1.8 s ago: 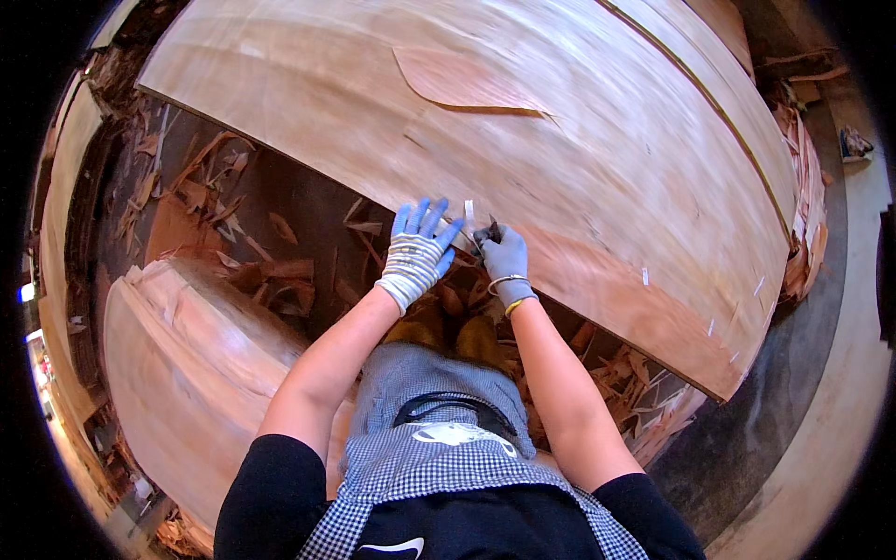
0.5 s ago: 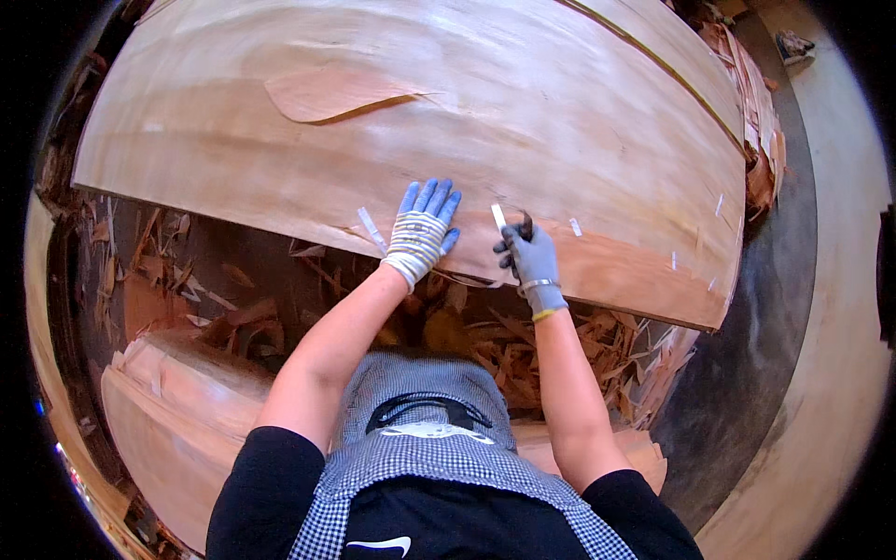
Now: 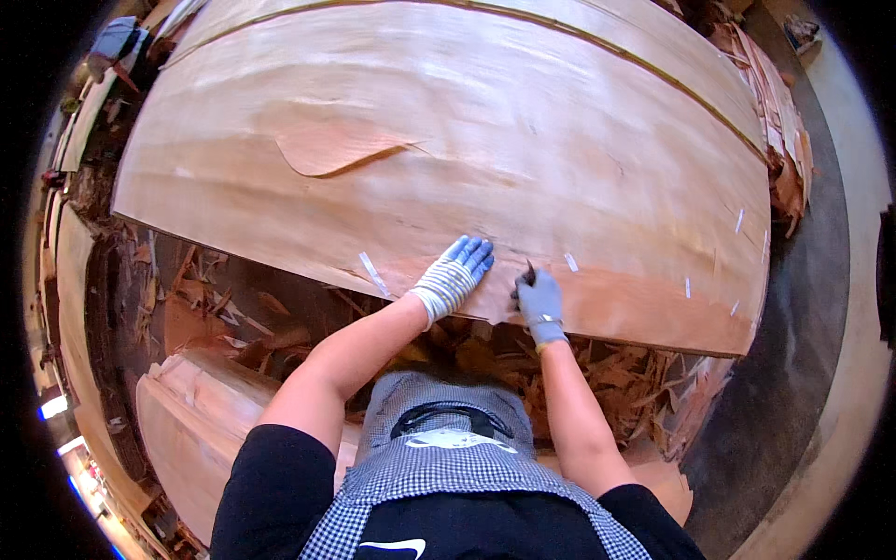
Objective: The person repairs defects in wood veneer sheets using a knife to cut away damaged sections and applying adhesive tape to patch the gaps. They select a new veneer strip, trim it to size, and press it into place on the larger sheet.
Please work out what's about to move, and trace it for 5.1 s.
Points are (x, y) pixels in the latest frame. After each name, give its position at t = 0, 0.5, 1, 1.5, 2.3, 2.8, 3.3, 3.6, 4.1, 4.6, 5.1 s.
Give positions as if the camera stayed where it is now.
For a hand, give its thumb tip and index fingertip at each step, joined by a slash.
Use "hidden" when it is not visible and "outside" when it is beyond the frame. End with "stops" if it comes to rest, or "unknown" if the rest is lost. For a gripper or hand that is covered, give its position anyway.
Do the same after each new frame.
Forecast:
small dark knife: (531, 274) (528, 347) (425, 130) (447, 174) (490, 280) (589, 434) (525, 410) (429, 377) (310, 192) (335, 185) (360, 193)
white adhesive tape strip: (508, 309) (521, 368) (429, 253) (441, 274) (456, 270) (543, 397) (530, 389) (432, 349) (293, 178) (309, 174) (328, 251)
left hand: (474, 276)/(489, 258) (346, 167)/(350, 145) (380, 149)/(380, 117) (389, 162)/(405, 139) (383, 284)/(407, 263) (385, 294)/(410, 278) (479, 380)/(503, 346) (440, 321)/(444, 316) (292, 147)/(289, 145) (294, 135)/(290, 118) (294, 193)/(307, 175)
right hand: (520, 275)/(521, 276) (541, 358)/(535, 352) (404, 133)/(409, 140) (431, 178)/(446, 185) (525, 232)/(526, 235) (624, 438)/(625, 433) (524, 395)/(529, 390) (431, 369)/(438, 358) (293, 196)/(299, 203) (318, 188)/(325, 199) (345, 196)/(351, 201)

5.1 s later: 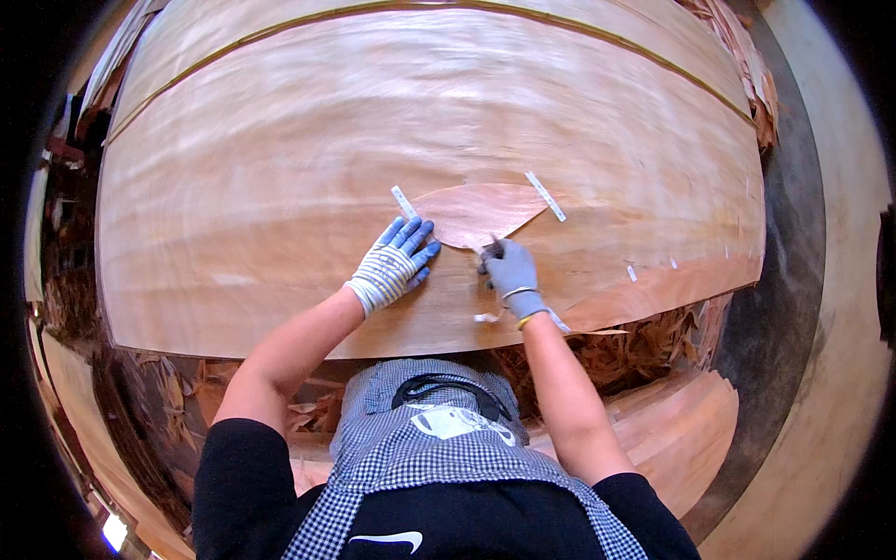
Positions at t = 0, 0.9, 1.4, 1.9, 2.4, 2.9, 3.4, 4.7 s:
large patched veneer sheet: (427, 112) (427, 112) (427, 112) (427, 112) (427, 112) (427, 112) (427, 112) (760, 248)
small dark knife: (497, 248) (490, 261) (542, 266) (483, 195) (586, 354) (588, 430) (635, 427) (740, 276)
white adhesive tape strip: (486, 316) (461, 282) (525, 264) (554, 310) (578, 351) (587, 414) (636, 417) hidden
left hand: (425, 269)/(435, 245) (438, 272)/(446, 242) (442, 260)/(445, 232) (460, 215)/(469, 188) (504, 296)/(516, 264) (578, 354)/(597, 329) (654, 340)/(673, 321) (726, 284)/(727, 275)
right hand: (482, 255)/(485, 256) (471, 265)/(471, 271) (526, 266)/(524, 265) (472, 195)/(478, 204) (577, 350)/(574, 349) (590, 415)/(587, 413) (635, 418)/(633, 417) (740, 276)/(740, 271)

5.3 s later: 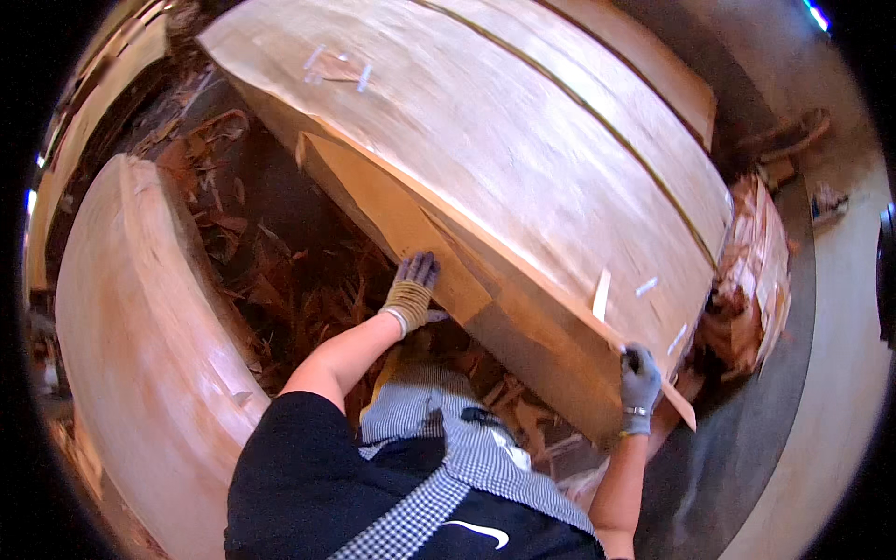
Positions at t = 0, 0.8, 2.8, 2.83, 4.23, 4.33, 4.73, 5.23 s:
large patched veneer sheet: (497, 161) (539, 197) (615, 187) stops
long bamboo stick: (588, 108) (588, 108) (588, 108) (588, 108) (588, 108) (588, 108) (623, 200) (667, 190)
small dark knife: (631, 360) (601, 450) (748, 348) (749, 342) (709, 207) (713, 204) (703, 218) (714, 202)
white adhesive tape strip: hidden (618, 443) (753, 343) (754, 339) (719, 234) stops
left hand: (443, 305)/(434, 261) (499, 389)/(512, 365) (709, 324)/(711, 311) (710, 318)/(712, 304) (705, 260)/(698, 250) (697, 269)/(692, 262) (692, 283)/(688, 273) (710, 254)/(704, 240)
right hand: (624, 357)/(631, 349) (612, 449)/(606, 447) (746, 348)/(745, 342) (747, 342)/(745, 337) (698, 225)/(694, 221) (700, 219)/(697, 215) (704, 225)/(701, 219) (700, 213)/(697, 211)

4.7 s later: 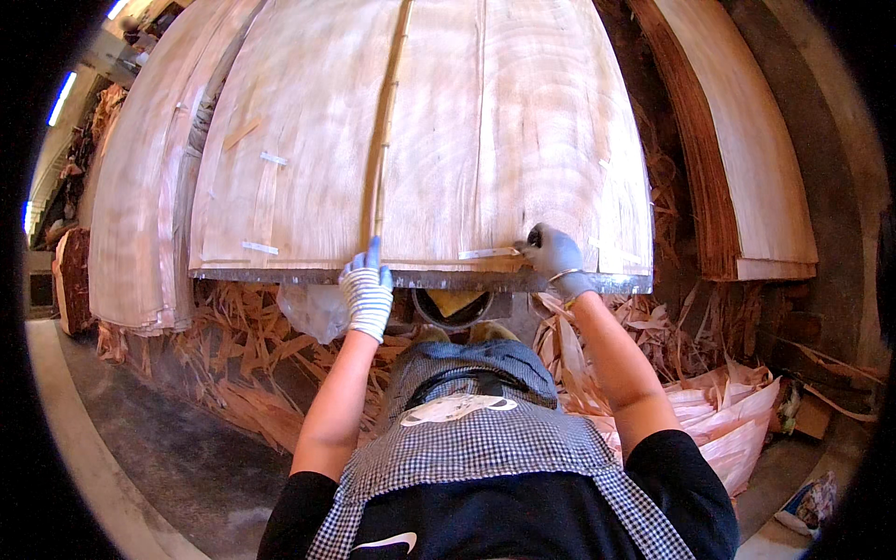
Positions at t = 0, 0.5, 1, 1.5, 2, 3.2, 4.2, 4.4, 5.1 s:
large patched veneer sheet: (420, 105) (420, 105) (420, 105) (420, 105) (420, 105) (329, 47) (505, 46) (532, 42) (674, 95)
long bamboo stick: (389, 105) (412, 99) (402, 95) (463, 80) (252, 263) (325, 310) (512, 251) (609, 260) (782, 321)
small dark knife: (533, 239) (601, 250) (556, 245) (525, 267) hidden hidden (509, 339) (602, 346) (771, 348)
left hand: (387, 272)/(376, 241) (488, 297)/(490, 260) (415, 291)/(416, 265) (427, 304)/(425, 280) (204, 225)/(200, 208) (150, 254)/(159, 244) (340, 209)/(342, 215) (423, 202)/(421, 209) (679, 252)/(667, 257)
right hand: (521, 245)/(535, 241) (538, 229)/(542, 228) (548, 247)/(544, 243) (498, 272)/(500, 245) (378, 365)/(379, 346) (349, 376)/(356, 373) (509, 285)/(501, 291) (615, 291)/(607, 296) (780, 320)/(776, 320)

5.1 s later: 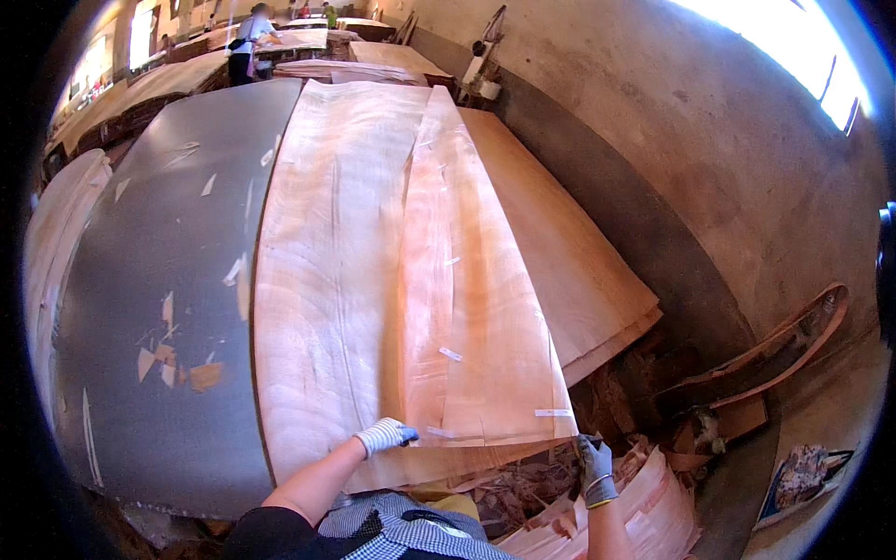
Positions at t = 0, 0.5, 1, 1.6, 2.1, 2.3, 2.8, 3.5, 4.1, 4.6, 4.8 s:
large patched veneer sheet: (399, 259) (495, 261) (505, 243) (482, 251) (482, 263) (480, 264) (483, 281) (480, 327) (493, 332) (489, 287) (486, 262)
long bamboo stick: (577, 442) (667, 348) hidden hidden hidden hidden hidden hidden hidden (612, 352) (618, 338)
small dark knife: (584, 469) (673, 351) (683, 313) (641, 317) (641, 329) (638, 320) (637, 319) (632, 328) hidden hidden hidden
left hand: (417, 434)/(412, 441) (520, 396)/(527, 418) (490, 407)/(494, 403) (522, 382)/(519, 375) (507, 400)/(501, 395) (499, 392)/(492, 391) (501, 398)/(493, 404) (504, 400)/(498, 407) (507, 404)/(511, 408) (577, 368)/(571, 365) (573, 369)/(566, 370)
right hand: (579, 437)/(577, 438) (663, 347)/(662, 348) (675, 315)/(677, 314) (635, 315)/(635, 315) (634, 326)/(636, 328) (633, 316)/(633, 318) (633, 315)/(633, 316) (629, 327)/(628, 326) (631, 340)/(633, 331) (627, 374)/(625, 375) (618, 344)/(618, 346)

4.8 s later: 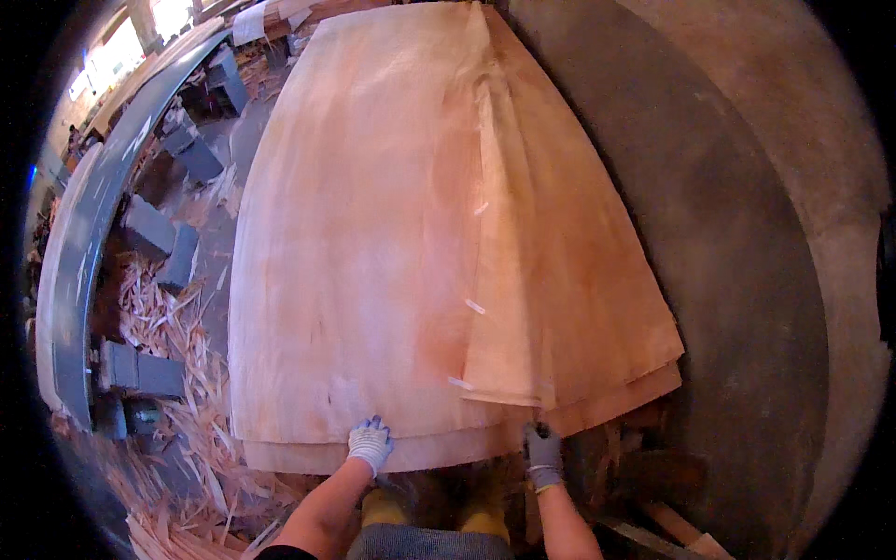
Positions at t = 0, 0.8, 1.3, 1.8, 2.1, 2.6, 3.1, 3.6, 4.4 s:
large patched veneer sheet: (399, 210) (410, 186) (410, 186) (410, 186) (410, 186) (410, 186) (410, 186) hidden hidden
long bamboo stick: (538, 413) (573, 142) (373, 122) (115, 179) (80, 219) (47, 344) hidden hidden hidden
small dark knife: hidden hidden (507, 421) (195, 378) (131, 340) (105, 441) (86, 349) (76, 381) (70, 411)
left hand: (389, 440)/(384, 434) (397, 481)/(388, 472) (324, 539)/(328, 538) (240, 532)/(246, 528) (195, 502)/(195, 493) (99, 461)/(105, 457) unknown
right hand: (526, 428)/(530, 428) (628, 417)/(634, 420) (489, 356)/(493, 371) (158, 321)/(171, 331) (114, 315)/(123, 322) (100, 439)/(105, 436) (87, 357)/(86, 347) (75, 408)/(73, 404) (69, 412)/(70, 411)

